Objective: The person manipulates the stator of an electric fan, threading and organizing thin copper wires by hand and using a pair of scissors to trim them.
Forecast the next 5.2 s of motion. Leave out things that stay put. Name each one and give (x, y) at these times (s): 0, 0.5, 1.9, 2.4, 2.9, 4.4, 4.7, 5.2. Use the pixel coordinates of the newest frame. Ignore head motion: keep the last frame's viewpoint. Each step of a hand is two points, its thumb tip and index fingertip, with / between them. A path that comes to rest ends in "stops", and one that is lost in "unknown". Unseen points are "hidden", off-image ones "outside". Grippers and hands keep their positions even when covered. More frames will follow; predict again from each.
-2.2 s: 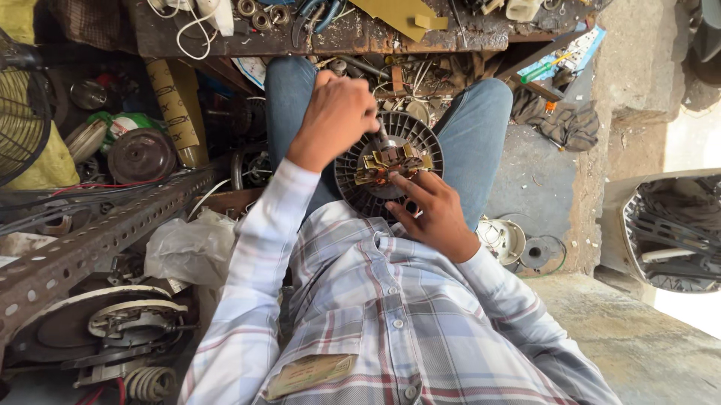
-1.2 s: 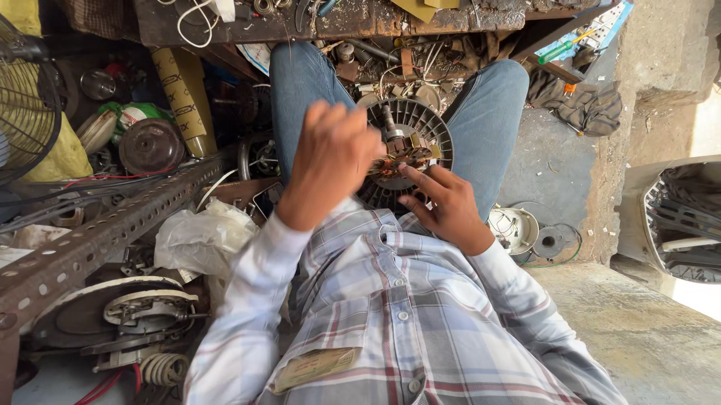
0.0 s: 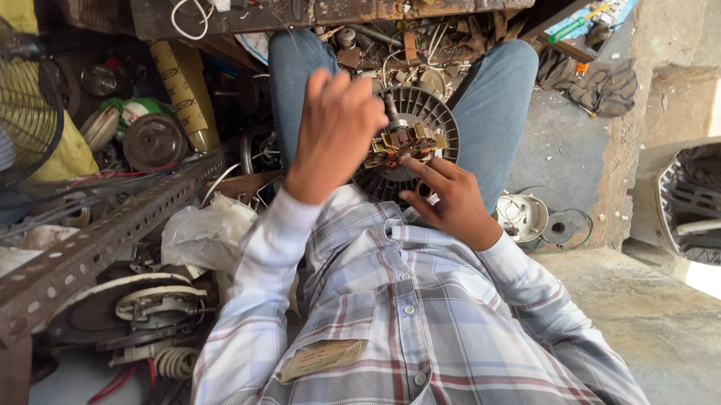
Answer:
fan stator with copper coils and metal shaft: (402, 144) (416, 143) (401, 141) (403, 141) (427, 136) (406, 142) (403, 140) (403, 137)
thin copper wire: (386, 121) hidden (412, 177) (389, 109) hidden (389, 166) (385, 91) (412, 163)
left hand: (379, 116)/(370, 119) (420, 103)/(410, 102) (413, 193)/(408, 198) (389, 103)/(375, 103) (420, 144)/(411, 149) (385, 171)/(377, 176) (386, 69)/(379, 79) (412, 181)/(407, 189)
right hand: (401, 196)/(402, 159) (404, 102)/(399, 99) (419, 118)/(413, 110) (405, 193)/(407, 158) (408, 117)/(403, 116) (415, 178)/(407, 155) (414, 178)/(411, 167) (419, 119)/(413, 114)

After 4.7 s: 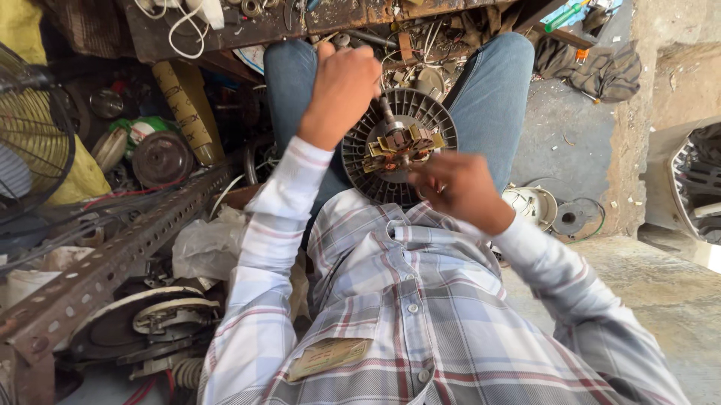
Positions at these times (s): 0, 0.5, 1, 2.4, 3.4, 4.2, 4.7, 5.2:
fan stator with copper coils and metal shaft: (401, 145) (402, 141) (403, 145) (406, 141) (401, 145) (405, 144) (432, 142) (407, 144)
thin copper wire: (381, 97) (411, 168) (381, 112) hidden (389, 80) hidden hidden hidden
left hand: (381, 75)/(374, 86) (412, 185)/(407, 193) (380, 95)/(369, 98) (410, 66)/(398, 62) (391, 64)/(383, 65) (376, 125)/(369, 137) (418, 121)/(413, 119) (380, 147)/(376, 153)
right hand: (413, 182)/(410, 171) (416, 123)/(410, 118) (411, 193)/(405, 159) (402, 101)/(400, 86) (427, 112)/(445, 117) (408, 192)/(405, 162) (403, 112)/(401, 103) (413, 187)/(406, 160)

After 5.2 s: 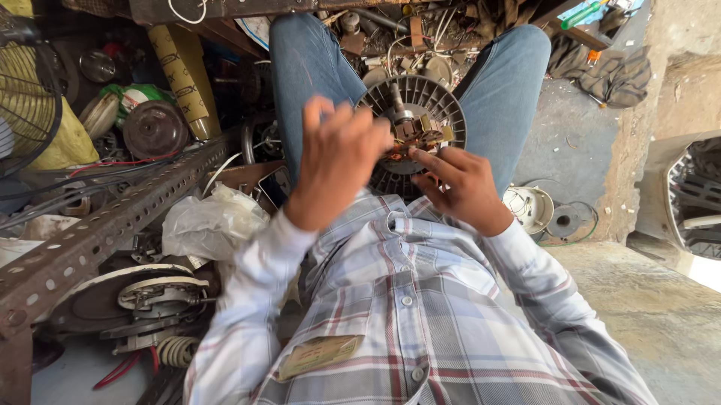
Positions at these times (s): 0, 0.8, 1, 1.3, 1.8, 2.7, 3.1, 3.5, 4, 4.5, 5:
thin copper wire: hidden (409, 180) (407, 135) (405, 67) (407, 187) (410, 172) (393, 91) (422, 155) (421, 136) (429, 156) (411, 178)
left hand: (384, 136)/(380, 142) (409, 202)/(402, 206) (394, 136)/(379, 143) (405, 64)/(394, 63) (411, 190)/(400, 192) (414, 178)/(407, 177) (398, 74)/(384, 74) (421, 152)/(411, 156) (420, 136)/(414, 134) (428, 162)/(427, 154) (412, 190)/(409, 180)
right hand: (415, 180)/(410, 151) (440, 145)/(431, 130) (415, 183)/(411, 158) (433, 102)/(439, 98) (433, 159)/(413, 146) (437, 118)/(439, 126) (430, 148)/(435, 144) (428, 113)/(425, 109) (445, 130)/(447, 109) (453, 141)/(444, 121) (429, 141)/(422, 111)

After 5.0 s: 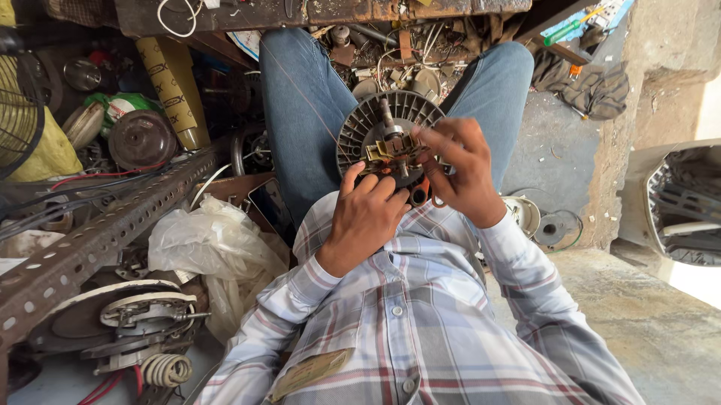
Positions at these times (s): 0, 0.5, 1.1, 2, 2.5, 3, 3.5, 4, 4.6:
thin copper wire: (407, 195) (403, 193) (386, 139) (419, 182) (409, 183) (400, 184) (390, 185) hidden hidden
left hand: (408, 206)/(405, 196) (407, 207)/(402, 198) (390, 145)/(377, 140) (413, 192)/(406, 197) (386, 128)/(369, 131) (409, 82)/(404, 87) (382, 190)/(379, 198) (415, 67)/(409, 78) (375, 123)/(365, 129)
right hand: (425, 159)/(419, 130) (417, 171)/(422, 149) (398, 192)/(400, 167) (410, 132)/(408, 124) (402, 194)/(401, 165) (396, 110)/(394, 103) (406, 193)/(405, 168) (401, 100)/(403, 96) (406, 196)/(403, 161)

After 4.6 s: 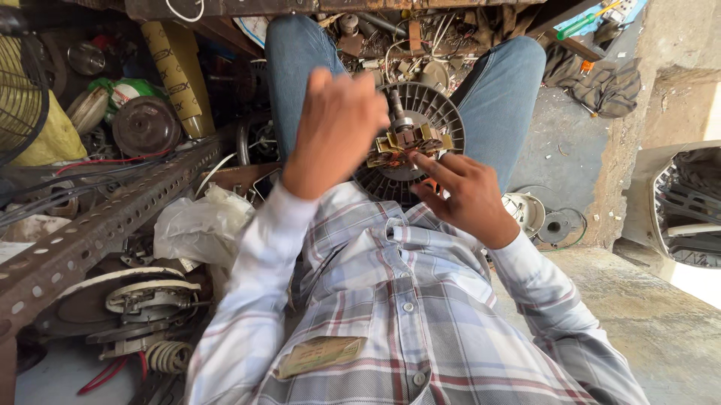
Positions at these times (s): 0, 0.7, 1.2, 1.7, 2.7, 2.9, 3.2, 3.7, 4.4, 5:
fan stator with copper coils and metal shaft: (409, 142) (407, 141) (404, 144) (402, 140) (403, 142) (404, 141) (403, 141) (395, 136) (405, 140) (405, 140)
thin copper wire: hidden (405, 86) (394, 94) (395, 110) (380, 80) (375, 64) (382, 88) (371, 84) (366, 74) (360, 81)
left hand: (384, 114)/(374, 120) (408, 74)/(396, 74) (396, 88)/(383, 88) (395, 106)/(380, 102) (386, 76)/(366, 75) (377, 62)/(359, 64) (385, 86)/(367, 85) (374, 84)/(361, 88) (359, 70)/(349, 78) (364, 76)/(352, 84)
right hand: (414, 189)/(412, 154) (397, 119)/(392, 107) (408, 168)/(438, 98) (403, 169)/(430, 108) (399, 157)/(421, 108) (398, 155)/(421, 108) (421, 154)/(445, 124) (406, 158)/(404, 141) (402, 377)/(406, 361) outside

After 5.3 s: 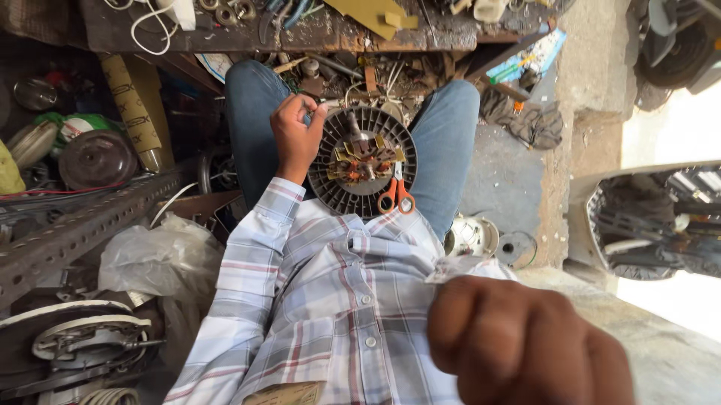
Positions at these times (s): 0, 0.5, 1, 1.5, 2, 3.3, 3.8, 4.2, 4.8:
fan stator with copper coils and metal shaft: (364, 159) (364, 159) (371, 153) (370, 156) (387, 159) (370, 155) (368, 161) (389, 163) (369, 160)
thin copper wire: (322, 107) (332, 114) (344, 123) (357, 133) hidden (381, 189) (350, 115) (351, 111) (352, 104)
left hand: (323, 104)/(311, 111) (349, 83)/(335, 85) (396, 194)/(383, 187) (352, 139)/(338, 140) (386, 133)/(376, 127) (384, 202)/(377, 205) (349, 109)/(341, 106) (378, 154)/(372, 157) (357, 98)/(345, 96)
right hand: (573, 380)/outside (408, 79)/(413, 69) (378, 138)/(374, 134) (372, 204)/(371, 170) (370, 126)/(368, 122) (380, 137)/(378, 129) (378, 200)/(378, 182) (376, 138)/(376, 131) (383, 177)/(386, 169)

